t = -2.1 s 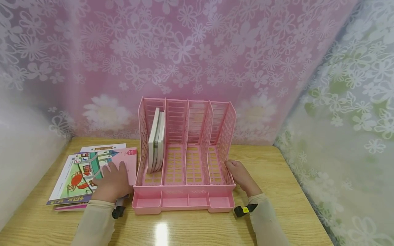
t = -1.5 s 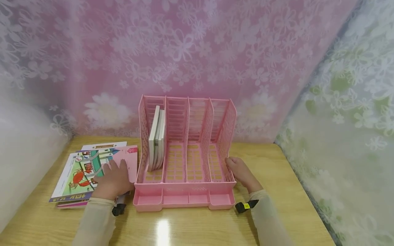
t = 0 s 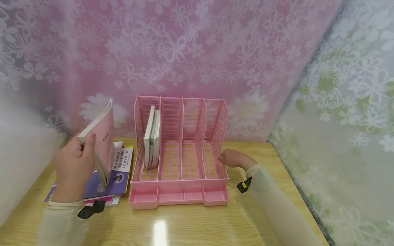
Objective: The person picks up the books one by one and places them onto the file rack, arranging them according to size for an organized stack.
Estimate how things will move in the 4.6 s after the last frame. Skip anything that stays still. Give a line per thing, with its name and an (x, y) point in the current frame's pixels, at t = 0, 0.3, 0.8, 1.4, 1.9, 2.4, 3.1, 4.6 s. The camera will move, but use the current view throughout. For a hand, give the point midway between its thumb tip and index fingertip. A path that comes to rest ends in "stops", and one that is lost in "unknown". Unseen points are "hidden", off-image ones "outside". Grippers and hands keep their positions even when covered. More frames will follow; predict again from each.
pink book with crab cover: (102, 141) (99, 139) (101, 138) (108, 135) (90, 126) (123, 128) (168, 141) (176, 143)
left hand: (95, 144) (101, 149) (110, 150) (120, 154) (102, 136) (134, 145) (174, 152) (182, 142)

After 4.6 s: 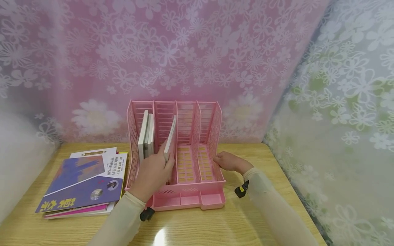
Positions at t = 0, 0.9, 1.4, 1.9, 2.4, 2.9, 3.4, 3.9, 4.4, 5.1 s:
left hand: (176, 146) (180, 137) (181, 144) (167, 166) (134, 159) (137, 165) stops

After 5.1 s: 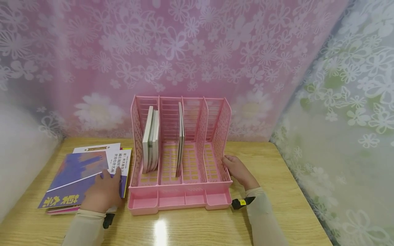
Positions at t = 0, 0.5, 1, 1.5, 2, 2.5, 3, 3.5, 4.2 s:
purple and white book: (87, 178) (87, 178) (87, 178) (85, 170) (92, 148) (94, 149) (97, 148) (98, 148) (102, 146)
left hand: (127, 182) (126, 182) (124, 177) (117, 162) (83, 146) (97, 156) (101, 164) (103, 165) (108, 163)

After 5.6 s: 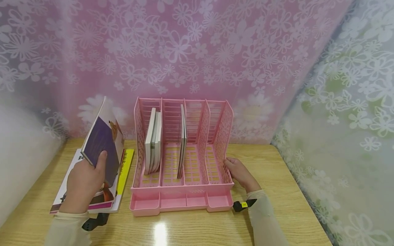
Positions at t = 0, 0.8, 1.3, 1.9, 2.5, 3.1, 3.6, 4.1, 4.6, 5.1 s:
purple and white book: (103, 143) (70, 144) (146, 142) (164, 143) (175, 149) (178, 148) (174, 143) (179, 144) (180, 143) (177, 145)
left hand: (106, 161) (90, 157) (148, 154) (171, 156) (180, 170) (183, 150) (177, 140) (184, 144) (186, 150) (181, 155)

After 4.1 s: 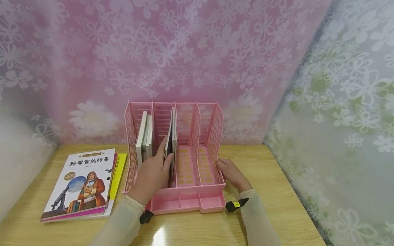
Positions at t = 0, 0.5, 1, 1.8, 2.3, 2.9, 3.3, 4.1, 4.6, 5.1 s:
left hand: (175, 146) (178, 152) (173, 157) (166, 164) (134, 168) (133, 177) (134, 177) unknown

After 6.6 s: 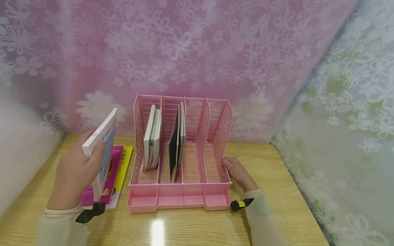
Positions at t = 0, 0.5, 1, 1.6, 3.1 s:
white book with scientist cover: (103, 152) (106, 147) (107, 146) (110, 146) (117, 145)
left hand: (104, 136) (108, 144) (110, 146) (113, 145) (123, 145)

